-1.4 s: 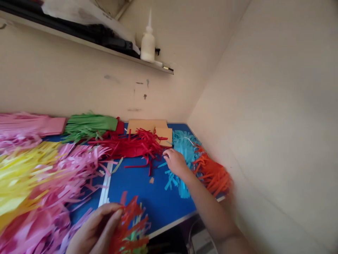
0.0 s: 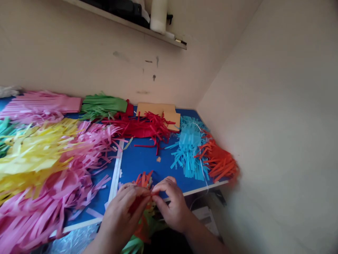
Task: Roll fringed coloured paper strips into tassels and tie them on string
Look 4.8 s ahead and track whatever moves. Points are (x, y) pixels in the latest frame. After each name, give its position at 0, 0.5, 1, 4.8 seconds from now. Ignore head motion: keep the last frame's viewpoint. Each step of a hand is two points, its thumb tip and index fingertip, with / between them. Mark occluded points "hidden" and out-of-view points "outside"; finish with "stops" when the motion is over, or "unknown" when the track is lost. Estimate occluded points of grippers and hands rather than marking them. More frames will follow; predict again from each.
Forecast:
orange fringed paper tassel: (142, 201) (142, 203) (142, 195) (128, 214)
multicoloured bunch of paper tassels: (142, 234) (142, 234) (142, 234) (145, 224)
left hand: (149, 198)/(149, 197) (151, 203)/(156, 195) (147, 200)/(154, 201) (144, 211)/(148, 205)

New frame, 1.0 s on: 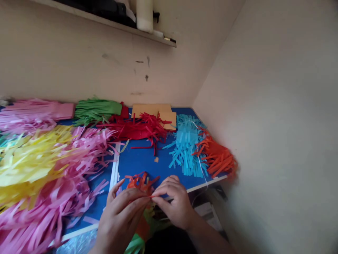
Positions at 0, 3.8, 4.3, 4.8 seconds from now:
orange fringed paper tassel: (140, 198) (126, 215) (137, 214) (137, 214)
blue fringed paper strip: (187, 140) (187, 140) (188, 139) (187, 132)
white ribbon string: (203, 173) (196, 170) (204, 167) (211, 165)
multicoloured bunch of paper tassels: (142, 233) (146, 233) (139, 208) (139, 208)
left hand: (143, 202)/(150, 202) (140, 214)/(145, 207) unknown

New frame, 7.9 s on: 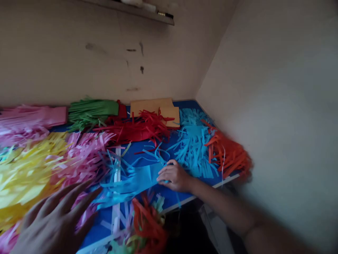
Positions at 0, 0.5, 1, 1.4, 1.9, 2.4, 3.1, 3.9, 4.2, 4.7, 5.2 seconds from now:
blue fringed paper strip: (137, 181) (151, 173) (149, 175) (150, 175) (151, 172) (150, 173) (149, 174) (150, 175) (149, 173) (148, 172) (150, 174)
right hand: (157, 183)/(158, 182) (160, 169)/(163, 169) (157, 170)/(161, 169) (157, 170)/(161, 168) (163, 182)/(156, 177) (161, 177)/(159, 171) (162, 171)/(162, 170) (160, 168)/(165, 168) (158, 172)/(159, 168) (155, 174)/(157, 173) (161, 168)/(163, 169)

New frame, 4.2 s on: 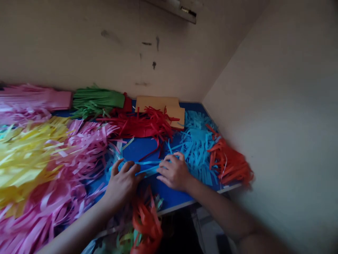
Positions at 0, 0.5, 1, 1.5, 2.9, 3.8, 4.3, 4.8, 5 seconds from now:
blue fringed paper strip: (149, 171) (148, 171) (149, 173) (149, 170) (151, 172) (160, 236) (144, 223) (131, 213) (141, 221)
left hand: (138, 176)/(146, 176) (139, 176)/(143, 178) (139, 175)/(135, 179) (141, 176)/(145, 176) (143, 176)/(150, 177) (143, 227)/(150, 223) unknown
right hand: (158, 171)/(159, 168) (154, 173)/(156, 172) (160, 168)/(163, 169) (157, 171)/(159, 171) (157, 172)/(156, 172) (151, 230)/(156, 217) (164, 155)/(163, 154) (174, 142)/(172, 142) (151, 197)/(149, 194)

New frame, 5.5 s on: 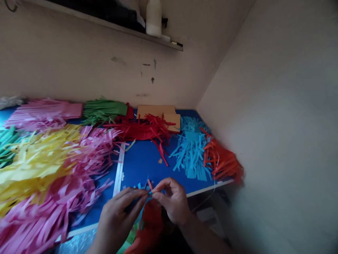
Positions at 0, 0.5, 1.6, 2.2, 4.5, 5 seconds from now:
blue fringed paper strip: (147, 198) (147, 198) (147, 197) (148, 199) hidden (142, 228)
white ribbon string: (215, 173) (215, 173) (215, 173) (215, 173) (177, 178) (151, 198)
right hand: (151, 195)/(156, 190) (153, 197)/(155, 195) (154, 201)/(153, 192) (155, 197)/(155, 197) (203, 138)/(204, 144) (153, 196)/(150, 202)

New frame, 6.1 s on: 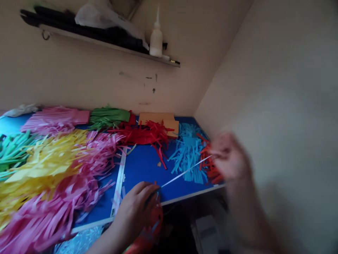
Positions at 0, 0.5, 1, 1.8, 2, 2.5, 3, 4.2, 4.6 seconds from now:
blue fringed paper strip: (154, 201) (141, 207) (149, 194) stops
red fringed paper strip: (140, 135) (140, 135) (141, 137) (145, 135) (141, 135) (109, 125) (146, 165) (143, 174) (149, 171)
white ribbon string: (181, 205) (205, 209) (218, 167) stops
multicoloured bunch of paper tassels: (138, 241) (131, 214) (130, 208) (129, 201) stops
left hand: (157, 193)/(160, 190) (166, 226)/(162, 233) (138, 186)/(141, 188) unknown

